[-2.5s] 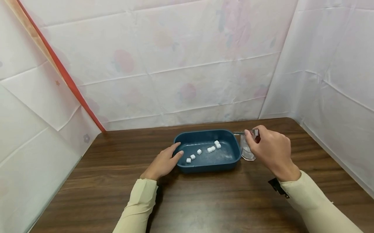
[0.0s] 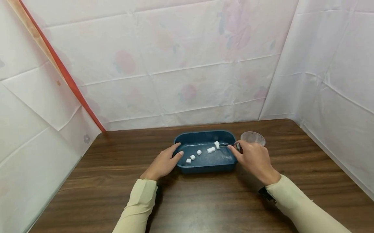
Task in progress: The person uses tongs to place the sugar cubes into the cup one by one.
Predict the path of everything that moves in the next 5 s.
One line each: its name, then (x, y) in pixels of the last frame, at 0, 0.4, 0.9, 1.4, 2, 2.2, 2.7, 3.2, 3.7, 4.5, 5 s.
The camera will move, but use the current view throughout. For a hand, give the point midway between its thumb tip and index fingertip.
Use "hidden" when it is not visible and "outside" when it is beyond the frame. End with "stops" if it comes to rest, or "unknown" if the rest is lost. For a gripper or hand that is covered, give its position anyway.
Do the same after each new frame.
right hand: (230, 151) (228, 150) (227, 150) (226, 152) (223, 152) (223, 152) (222, 154) (223, 154) (223, 155) (226, 154) (228, 152)

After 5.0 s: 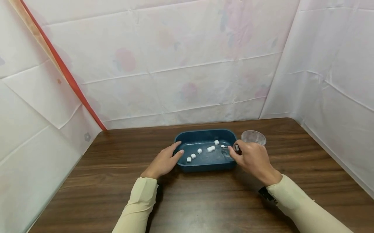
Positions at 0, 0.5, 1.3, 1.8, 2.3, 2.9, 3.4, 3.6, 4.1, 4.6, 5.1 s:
metal tongs: (231, 148) (232, 147) (234, 146) (235, 145) (239, 142) (241, 140) (244, 136) (247, 135) (250, 134) (254, 132) (255, 132)
white sugar cube: (223, 146) (225, 147) (226, 146) (227, 145) (230, 142) (232, 139) (234, 137) (236, 135) (240, 134) (244, 132) (247, 134)
right hand: (228, 151) (230, 150) (233, 148) (235, 146) (237, 141) (240, 139) (246, 138) (249, 137) (251, 134) (255, 132) (256, 134)

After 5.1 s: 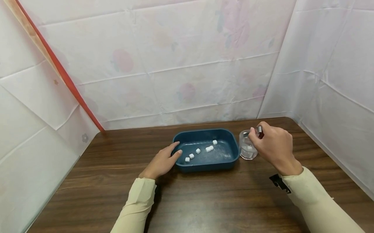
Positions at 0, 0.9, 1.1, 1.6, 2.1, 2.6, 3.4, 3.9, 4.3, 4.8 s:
metal tongs: (253, 132) (255, 135) (255, 137) (255, 136) (255, 136) (256, 135) (256, 132) (250, 135) (249, 134) (243, 136)
white sugar cube: (245, 134) (249, 144) (249, 146) hidden hidden hidden hidden hidden hidden hidden
right hand: (254, 133) (253, 138) (252, 139) (252, 139) (253, 139) (254, 137) (259, 133) (256, 135) (254, 135) (247, 137)

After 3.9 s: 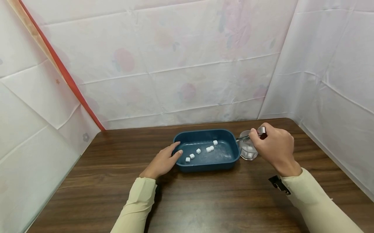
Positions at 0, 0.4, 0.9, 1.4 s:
metal tongs: (251, 135) (250, 134) (244, 137) (236, 142)
right hand: (256, 135) (254, 135) (248, 138) (239, 144)

